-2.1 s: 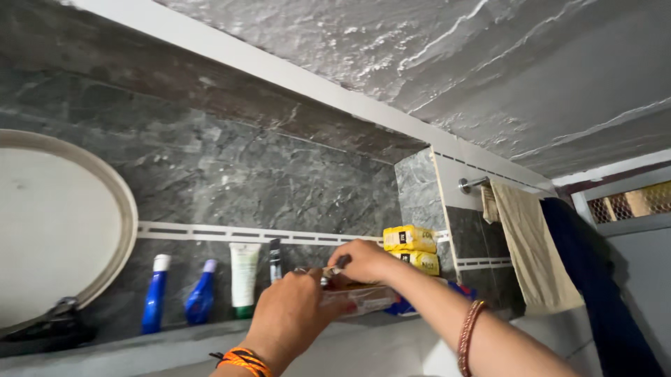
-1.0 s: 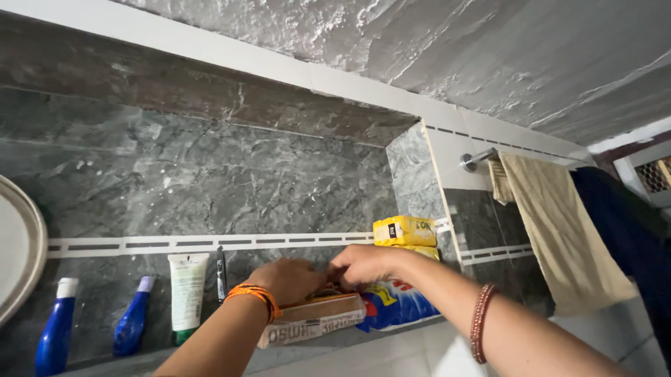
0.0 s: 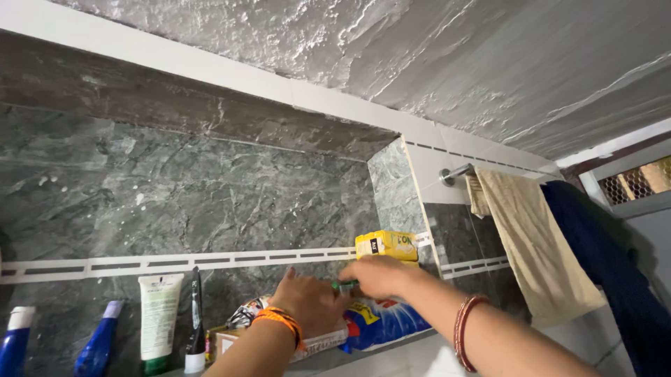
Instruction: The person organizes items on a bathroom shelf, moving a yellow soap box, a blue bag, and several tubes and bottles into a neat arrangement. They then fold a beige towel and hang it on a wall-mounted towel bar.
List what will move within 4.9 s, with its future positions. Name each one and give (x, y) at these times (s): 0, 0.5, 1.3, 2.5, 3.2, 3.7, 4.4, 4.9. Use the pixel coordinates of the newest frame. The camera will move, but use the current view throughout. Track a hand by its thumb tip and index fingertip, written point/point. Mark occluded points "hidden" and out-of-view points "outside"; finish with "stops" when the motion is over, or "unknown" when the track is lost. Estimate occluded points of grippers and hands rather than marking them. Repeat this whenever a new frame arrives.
small green packet: (344, 286) (343, 288) (360, 288) (338, 294) (304, 282) (309, 270) (344, 290) (339, 292)
left hand: (344, 314)/(338, 306) (348, 292)/(332, 293) (340, 308)/(333, 308) (300, 242)/(296, 258) (299, 307)/(296, 300) (307, 307)/(307, 303) (331, 300)/(309, 299) (334, 306)/(305, 311)
right hand: (359, 286)/(339, 278) (357, 283)/(358, 284) (361, 274)/(348, 269) (356, 295)/(336, 271) (315, 285)/(303, 272) (314, 282)/(304, 266) (355, 301)/(339, 279) (348, 307)/(335, 286)

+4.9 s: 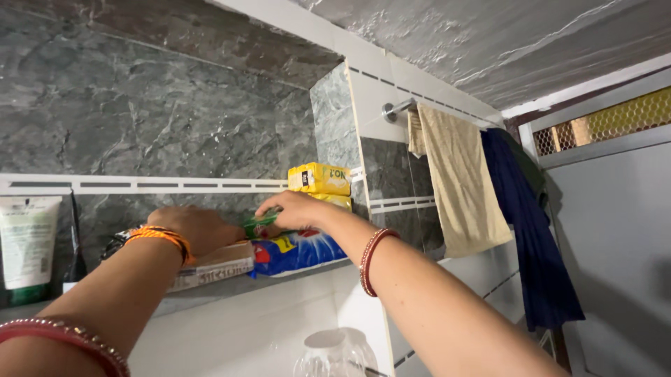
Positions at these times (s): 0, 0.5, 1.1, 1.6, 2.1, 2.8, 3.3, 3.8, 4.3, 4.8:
small green packet: (260, 223) (250, 224) (238, 223) (240, 226) (241, 227) (272, 225) stops
bunch of foil sachets: (118, 243) (118, 243) (118, 243) (118, 243) (118, 243) (118, 243) (167, 237) (200, 225) (179, 238) (174, 245)
left hand: (244, 236)/(216, 241) (238, 250)/(222, 247) (238, 239)/(210, 240) (251, 243)/(228, 252) (248, 240)/(233, 251) (247, 239)/(233, 242) (224, 208)/(210, 217) (218, 222)/(207, 208) (178, 217)/(188, 224) (177, 233)/(167, 233)
right hand: (268, 238)/(257, 217) (263, 236)/(253, 217) (265, 228)/(258, 217) (271, 237)/(255, 219) (273, 235)/(257, 216) (263, 220)/(253, 211) (233, 238)/(231, 223) (240, 229)/(227, 220) (233, 228)/(220, 221) (199, 243)/(187, 243)

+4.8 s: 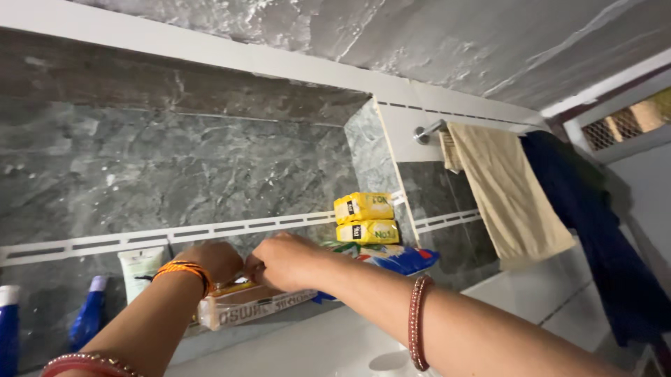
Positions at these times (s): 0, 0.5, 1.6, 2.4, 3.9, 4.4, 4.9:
brown cardboard box: (257, 305) (243, 307) (249, 279) (240, 297) (240, 297) (240, 297) hidden
left hand: (237, 270)/(228, 271) (241, 269)/(227, 268) (230, 286)/(220, 283) (355, 276)/(341, 259) (360, 233)/(357, 228) (381, 239)/(371, 206) (405, 231)/(399, 197)
right hand: (260, 275)/(250, 277) (245, 275)/(246, 272) (259, 275)/(237, 263) (379, 242)/(361, 236) (390, 218)/(379, 212) (391, 239)/(384, 229) (424, 243)/(411, 232)

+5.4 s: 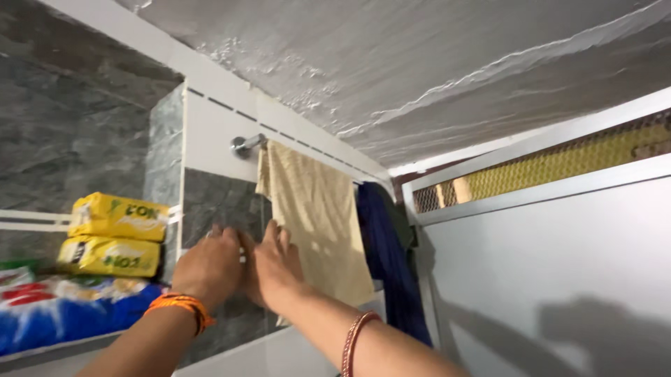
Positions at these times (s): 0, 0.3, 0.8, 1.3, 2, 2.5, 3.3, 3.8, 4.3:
beige towel: (317, 225) (317, 225) (308, 231) (320, 216) (314, 229) (303, 229) (311, 230) (320, 228) (319, 229)
left hand: (229, 253)/(229, 243) (266, 244)/(253, 230) (245, 184)/(254, 184) (261, 181)/(264, 182) (335, 249)/(338, 212) (265, 219)/(233, 202) (275, 236)/(280, 205) (280, 274)/(282, 241) (278, 330)/(281, 292)
right hand: (237, 276)/(241, 229) (272, 252)/(264, 232) (273, 194)/(279, 165) (279, 187)/(275, 182) (345, 214)/(363, 200) (354, 239)/(359, 242) (349, 230)/(354, 228) (353, 266)/(357, 256) (365, 298)/(367, 290)

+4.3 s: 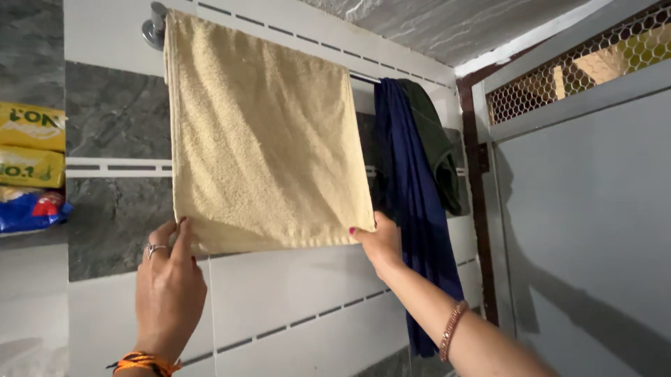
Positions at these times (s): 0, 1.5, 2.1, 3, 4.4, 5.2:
beige towel: (267, 141) (262, 162) (277, 163) (279, 163) (270, 143) (256, 145)
left hand: (187, 259)/(185, 216) (312, 279)/(328, 247) (334, 263)/(353, 226) (348, 267)/(366, 232) (268, 276)/(282, 239) (176, 287)/(195, 242)
right hand: (350, 230)/(358, 221) (362, 223)/(363, 222) (351, 205)/(353, 200) (358, 204)/(359, 208) (328, 238)/(321, 234) (256, 254)/(248, 240)

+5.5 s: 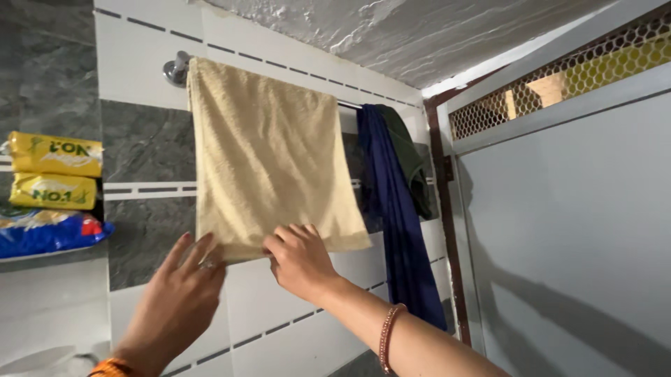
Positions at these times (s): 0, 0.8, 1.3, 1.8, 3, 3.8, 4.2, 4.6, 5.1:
beige towel: (270, 162) (271, 162) (274, 164) (279, 174) (297, 230) (258, 236) (268, 182) (260, 158) (257, 157)
left hand: (212, 290)/(222, 259) (278, 233)/(261, 195) (322, 228)/(313, 190) (347, 255)/(333, 196) (300, 131)/(291, 129) (193, 128)/(177, 135) (240, 124)/(208, 63) (237, 121)/(221, 53) (234, 72)/(204, 44)
right hand: (263, 261)/(266, 249) (321, 199)/(335, 173) (347, 192)/(348, 188) (334, 218)/(332, 203) (330, 227)/(327, 220) (313, 198)/(323, 189) (282, 116)/(300, 87) (250, 102)/(284, 54) (287, 69)/(304, 75)

